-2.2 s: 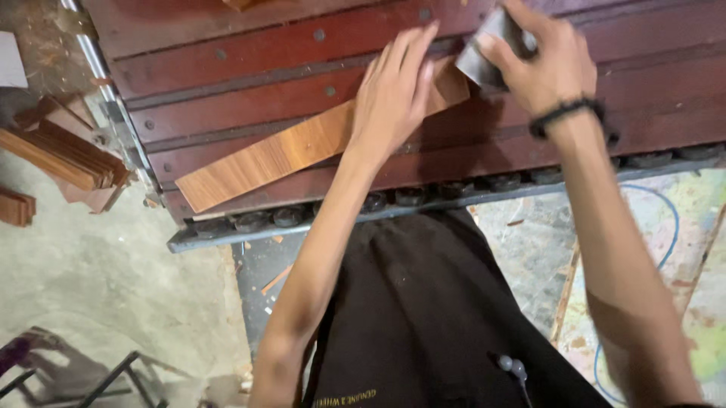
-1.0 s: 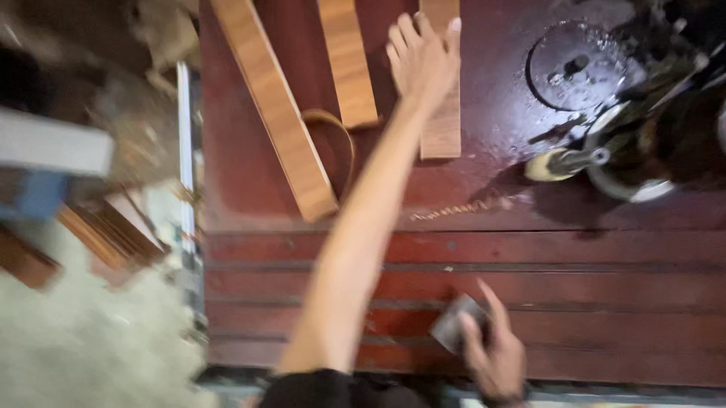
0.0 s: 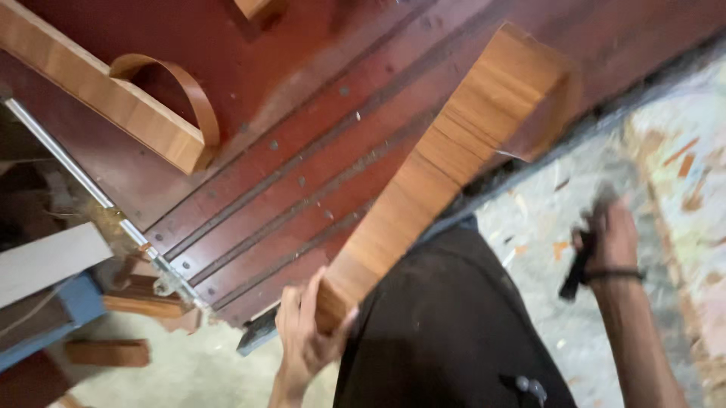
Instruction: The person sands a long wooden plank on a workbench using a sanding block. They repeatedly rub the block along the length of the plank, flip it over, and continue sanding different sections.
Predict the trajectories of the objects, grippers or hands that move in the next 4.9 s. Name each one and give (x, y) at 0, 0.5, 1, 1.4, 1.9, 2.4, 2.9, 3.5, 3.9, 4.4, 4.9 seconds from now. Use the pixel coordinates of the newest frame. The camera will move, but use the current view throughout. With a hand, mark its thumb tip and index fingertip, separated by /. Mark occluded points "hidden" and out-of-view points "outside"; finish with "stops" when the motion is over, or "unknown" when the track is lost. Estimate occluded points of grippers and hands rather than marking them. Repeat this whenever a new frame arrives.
wood-grain plank with edge banding: (442, 172) (328, 217) (319, 223) (315, 241) (311, 231) (311, 225) (324, 223) (319, 219) (319, 231) (337, 232) (335, 232)
metal scraper with black handle: (590, 238) (488, 272) (429, 244) (440, 244) (446, 219) (430, 229) (496, 237) (510, 285) (469, 225) (458, 221) (469, 175)
left hand: (348, 308)/(314, 271) (263, 297)/(250, 259) (378, 192)/(373, 165) (426, 158)/(420, 159) (428, 156)/(418, 161) (430, 162)/(417, 169) (442, 173)/(435, 161) (446, 190)/(441, 183) (444, 183)/(439, 171) (423, 177)/(433, 164) (433, 171)/(434, 161)
right hand: (624, 199)/(605, 206) (547, 208)/(476, 207) (466, 210)/(423, 230) (460, 198)/(428, 227) (456, 186)/(436, 209) (452, 196)/(421, 217) (517, 211)/(491, 233) (528, 241)/(511, 245) (456, 235)/(491, 194) (443, 224)/(469, 190) (453, 178)/(458, 141)

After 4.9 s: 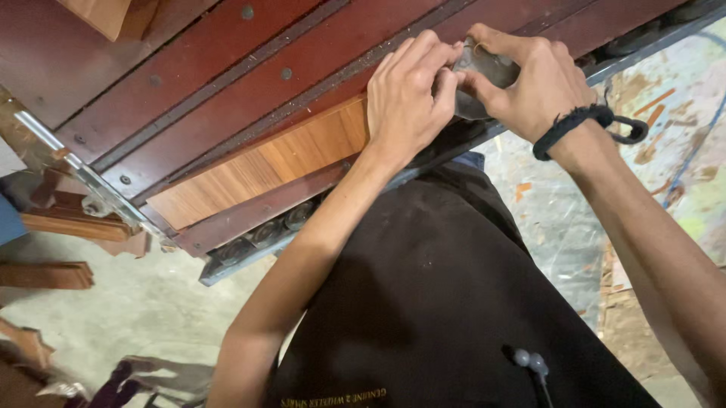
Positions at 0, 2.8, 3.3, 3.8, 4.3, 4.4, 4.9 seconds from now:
wood-grain plank with edge banding: (306, 147) hidden hidden (257, 140) (276, 152) (276, 154) (261, 149)
metal scraper with black handle: (488, 82) (331, 80) (368, 43) (407, 5) (488, 30) (488, 30) outside
right hand: (468, 83)/(483, 33) (305, 91)/(290, 59) unknown

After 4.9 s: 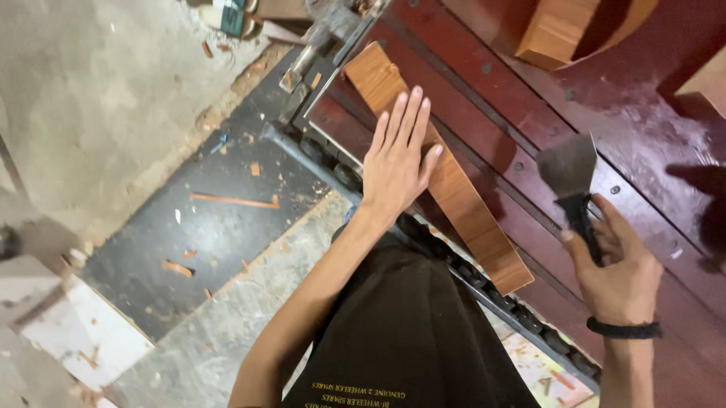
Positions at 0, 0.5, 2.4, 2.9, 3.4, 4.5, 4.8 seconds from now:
wood-grain plank with edge banding: (440, 170) (432, 159) (425, 168) (428, 164) (421, 178) (415, 186) (473, 143)
metal scraper with black handle: (573, 187) (484, 92) (406, 68) (489, 184) (594, 287) (544, 358) (585, 370)
left hand: (438, 141)/(421, 94) (376, 49)/(351, 27) (349, 79)/(351, 79) (357, 82)/(353, 85) (339, 80)/(323, 63) (422, 146)/(359, 103) (544, 99)/outside
right hand: (568, 238)/(600, 200) (478, 103)/(484, 105) (405, 78)/(415, 46) (485, 221)/(489, 200) (555, 323)/(561, 309) (487, 342)/(514, 347) (532, 362)/(557, 360)

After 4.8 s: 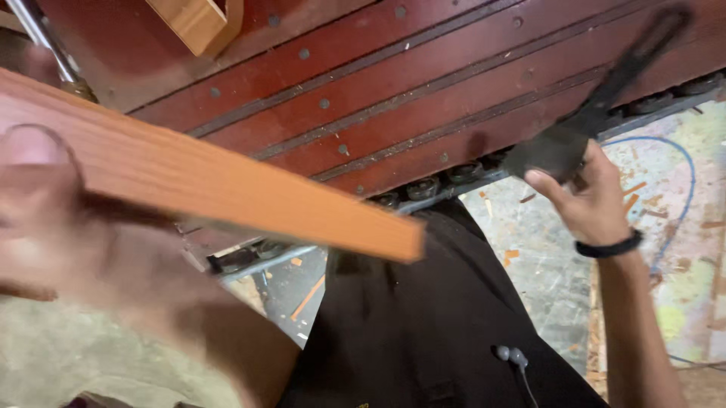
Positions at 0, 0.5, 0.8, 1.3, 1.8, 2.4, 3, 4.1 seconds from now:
wood-grain plank with edge banding: (193, 181) (328, 146) (331, 153) (326, 147) (303, 154) (310, 154) (303, 150) (344, 177)
metal scraper with black handle: (573, 130) (596, 217) (483, 198) (451, 169) (457, 161) (501, 138) (513, 136) (443, 206)
left hand: (146, 119)/outside (346, 175)/(402, 112) (430, 126)/(446, 74) (439, 115)/(450, 105) (441, 116)/(452, 107) (452, 132)/(453, 86) (366, 165)/(356, 122) (448, 126)/(449, 109)
right hand: (530, 177)/(544, 151) (624, 179)/(610, 182) (479, 191)/(495, 163) (440, 177)/(468, 148) (446, 151)/(472, 122) (460, 140)/(523, 116) (483, 133)/(526, 114) (478, 175)/(438, 189)

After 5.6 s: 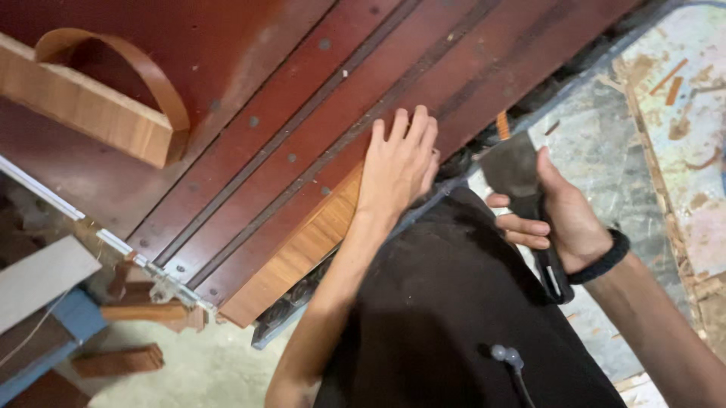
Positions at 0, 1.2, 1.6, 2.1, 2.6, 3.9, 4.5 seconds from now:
metal scraper with black handle: (524, 198) (522, 228) (492, 219) (481, 226) (489, 191) (455, 165) (441, 118)
left hand: (433, 153)/(426, 118) (470, 188)/(468, 183) (453, 192)/(458, 183) (453, 200)/(452, 195) (447, 237)/(449, 227) (404, 126)/(401, 140) (401, 116)/(400, 133)
right hand: (547, 146)/(500, 180) (507, 263)/(521, 189) (476, 248)/(491, 175) (477, 260)/(471, 194) (476, 217)/(499, 151) (439, 174)/(445, 133) (426, 128)/(411, 95)

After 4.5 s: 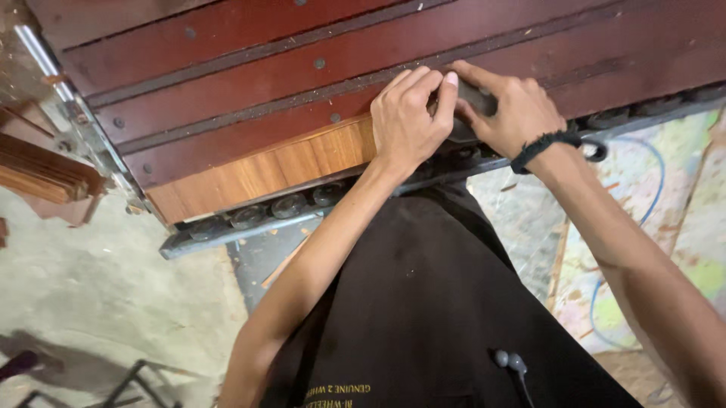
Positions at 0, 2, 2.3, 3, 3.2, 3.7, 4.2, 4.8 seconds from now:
wood-grain plank with edge banding: (301, 161) hidden (291, 134) (170, 27) (351, 55) (345, 81) (317, 82) (357, 87)
metal scraper with black handle: (476, 104) hidden (406, 94) (478, 132) (478, 136) (469, 135) (508, 105) (512, 80)
thin curled strip of edge banding: hidden hidden hidden (350, 88) (404, 152) (386, 169) (462, 45) (462, 45)

